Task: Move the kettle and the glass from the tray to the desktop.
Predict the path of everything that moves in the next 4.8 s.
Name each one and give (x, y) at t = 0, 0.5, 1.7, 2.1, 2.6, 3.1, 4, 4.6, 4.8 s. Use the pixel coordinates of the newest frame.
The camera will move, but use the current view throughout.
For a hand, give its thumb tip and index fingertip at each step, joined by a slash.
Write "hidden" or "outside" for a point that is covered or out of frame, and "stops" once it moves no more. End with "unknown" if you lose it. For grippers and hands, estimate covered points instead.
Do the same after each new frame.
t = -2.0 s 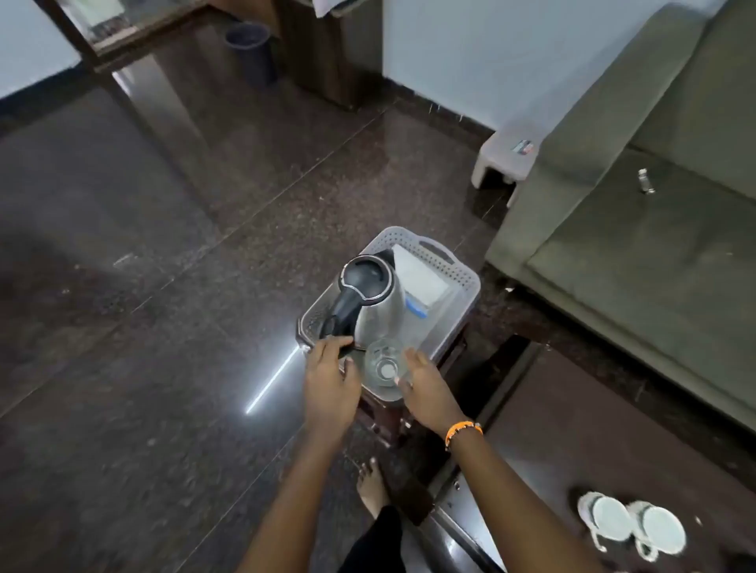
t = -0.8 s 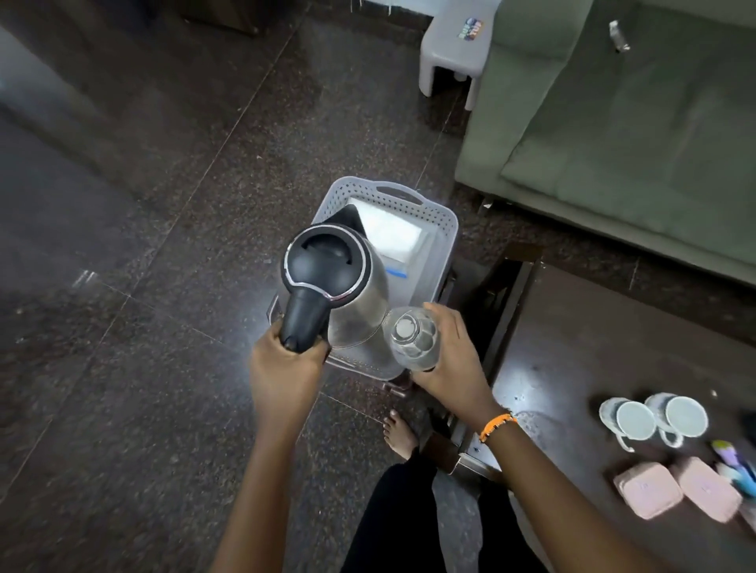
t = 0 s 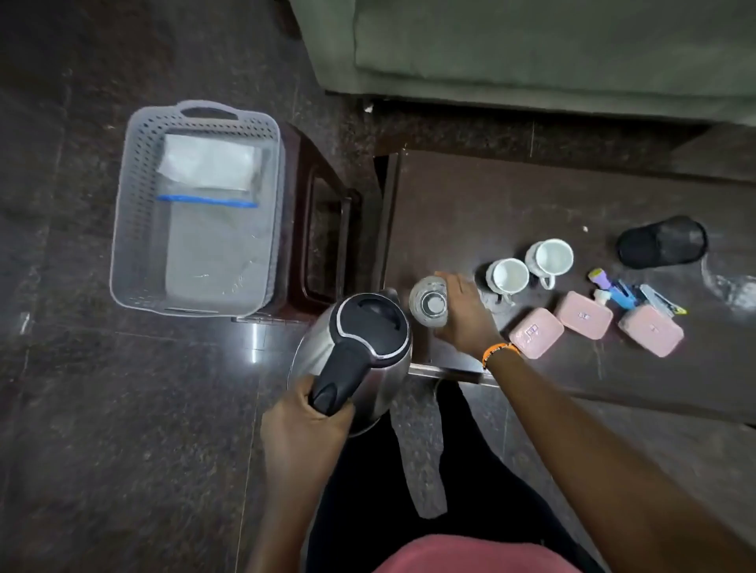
steel kettle with black lid and handle: (354, 360) (396, 370) (425, 362) (423, 357) (417, 362) stops
left hand: (342, 402)/(328, 415) (398, 403)/(373, 416) (425, 370)/(402, 383) (426, 366)/(401, 378) (425, 370)/(398, 381) (428, 367)/(400, 378) (435, 361)/(398, 375) stops
right hand: (437, 330)/(437, 274) (441, 328)/(440, 281) (460, 327)/(451, 284) (457, 329)/(450, 282) (452, 327)/(446, 285) stops

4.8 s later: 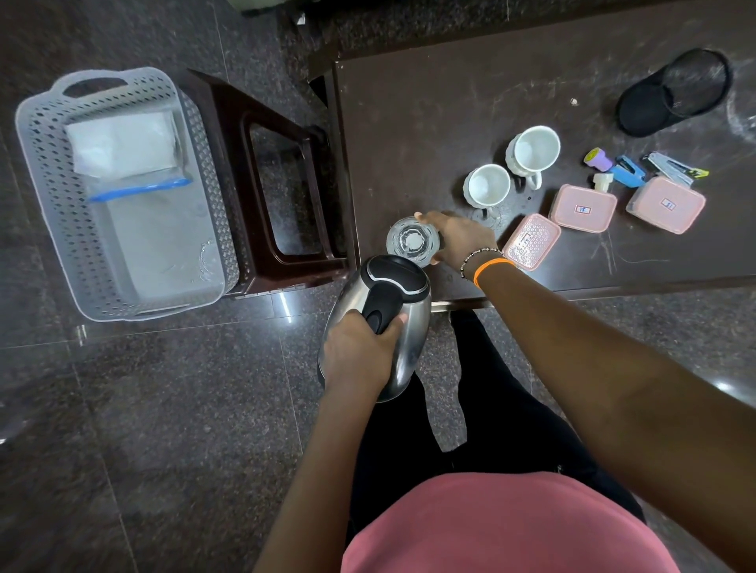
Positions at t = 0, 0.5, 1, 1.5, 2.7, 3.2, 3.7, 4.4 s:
left hand: (404, 308)/(372, 330) (404, 308)/(371, 330) (404, 304)/(371, 322) (405, 303)/(371, 322) (408, 294)/(376, 314) stops

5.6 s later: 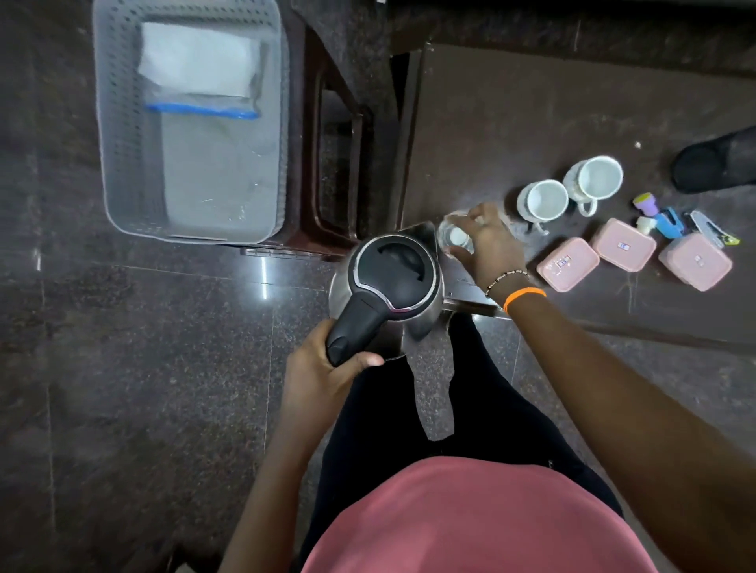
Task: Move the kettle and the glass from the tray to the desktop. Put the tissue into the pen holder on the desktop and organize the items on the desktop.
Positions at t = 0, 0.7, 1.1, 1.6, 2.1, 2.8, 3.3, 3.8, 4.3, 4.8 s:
steel kettle with black lid and handle: (387, 291) (155, 137) (175, 134) (168, 155) stops
clear drinking glass: (458, 234) (448, 234) (448, 234) (448, 234) (457, 235) (629, 121) (637, 136) (649, 137) stops
left hand: (386, 354)/(358, 342) (74, 221)/(66, 213) (103, 177)/(104, 181) (182, 207)/(162, 184) (410, 279)/(413, 255) (574, 199)/(590, 176) (579, 191)/(591, 170) (553, 186)/(559, 164) (315, 198)/(308, 174) (227, 197)/(224, 181)
right hand: (451, 250)/(448, 219) (263, 174)/(283, 160) (282, 176)/(286, 168) (312, 197)/(319, 181) (466, 261)/(455, 209) (625, 153)/(661, 80) (635, 160)/(671, 101) (606, 141)/(618, 111) (345, 160)/(332, 157) (256, 145)/(250, 130)

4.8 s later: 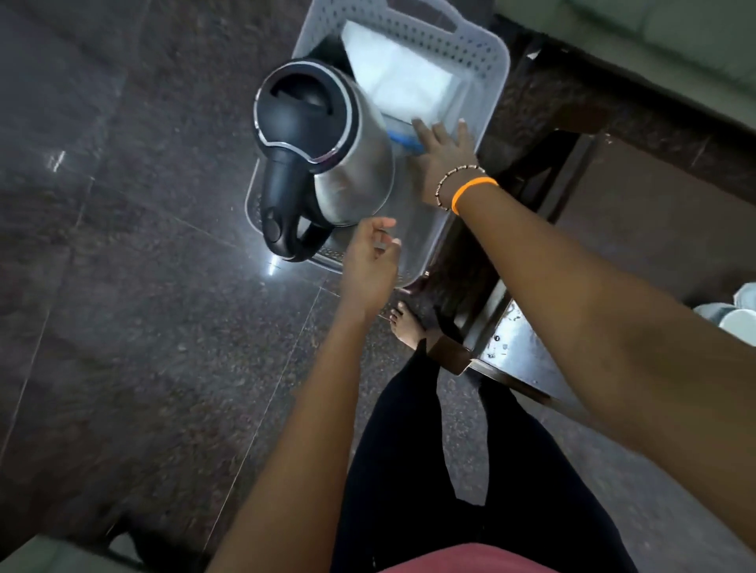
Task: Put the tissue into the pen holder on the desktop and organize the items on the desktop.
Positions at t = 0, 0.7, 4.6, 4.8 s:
blue-edged zip bag of tissues: (402, 80) (435, 152) (691, 375) (672, 358)
left hand: (393, 238)/(392, 220) (502, 187)/(504, 195) (714, 398)/(707, 398) (696, 388)/(663, 369)
right hand: (419, 183)/(412, 163) (530, 263)/(522, 216) outside outside

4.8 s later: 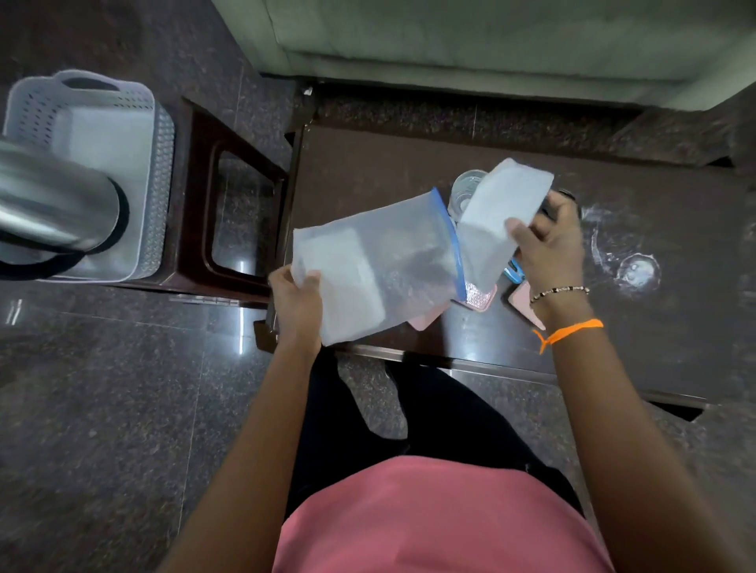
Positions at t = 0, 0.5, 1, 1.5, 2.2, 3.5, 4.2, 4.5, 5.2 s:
blue-edged zip bag of tissues: (378, 267) (403, 227) (451, 293) (465, 258) (468, 272) (442, 261) (401, 292) (377, 282) (337, 256)
folded white tissue: (502, 219) (457, 253) (468, 243) (578, 197) (547, 211) (523, 198) stops
left hand: (313, 269)/(298, 265) (383, 239)/(412, 229) (454, 233)/(452, 241) (452, 240)/(462, 228) (447, 254)/(453, 240) (414, 253)/(399, 241) (332, 263)/(337, 262) (344, 295)/(352, 265) (297, 256)/(279, 251)
right hand: (507, 224)/(527, 199) (463, 259)/(458, 233) (472, 254)/(489, 238) (599, 198)/(591, 202) (552, 208)/(571, 200) (533, 208)/(570, 205) (443, 286)/(459, 246) (405, 287)/(409, 256) (379, 236)/(385, 218)

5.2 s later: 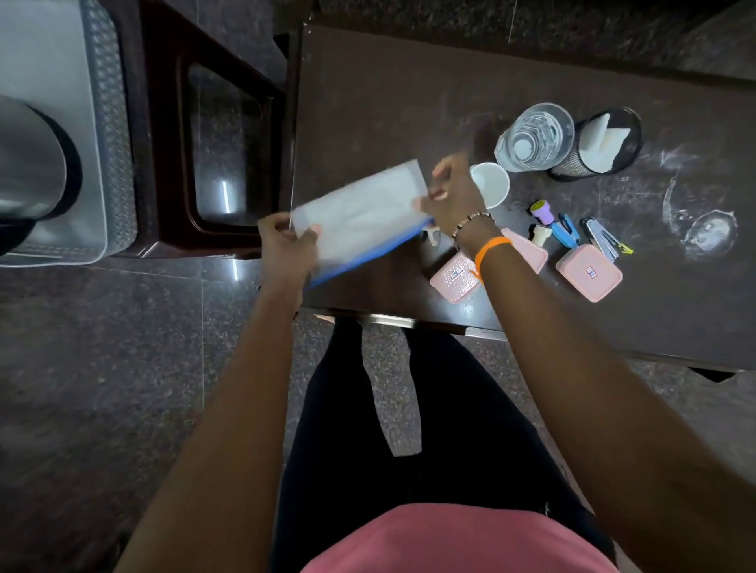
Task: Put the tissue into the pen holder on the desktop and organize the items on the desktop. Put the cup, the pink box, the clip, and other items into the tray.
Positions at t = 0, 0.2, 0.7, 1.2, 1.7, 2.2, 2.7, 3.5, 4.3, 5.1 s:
blue-edged zip bag of tissues: (360, 221) (354, 177) (375, 171) stops
smaller white cup: (429, 207) (429, 207) (429, 207) (431, 208) (416, 219) (60, 253) (17, 215) (1, 225) (99, 233) hidden
larger white cup: (489, 184) (489, 184) (489, 184) (483, 185) (466, 200) (108, 186) (26, 138) (46, 144) hidden hidden
left hand: (313, 227)/(288, 218) (329, 231)/(308, 218) (418, 271)/(415, 260) (429, 262)/(437, 241) (408, 247)/(415, 245) (109, 290)/(114, 283) (44, 249)/(62, 241) (55, 247)/(71, 247) (417, 296)/(418, 309) (434, 291)/(428, 281)
right hand: (418, 201)/(428, 179) (419, 150)/(393, 143) (483, 193)/(462, 189) (480, 233)/(472, 222) (465, 213)/(471, 231) (125, 214)/(158, 238) (43, 159)/(49, 178) (67, 177)/(83, 172) (493, 285)/(490, 286) (522, 276)/(528, 275)

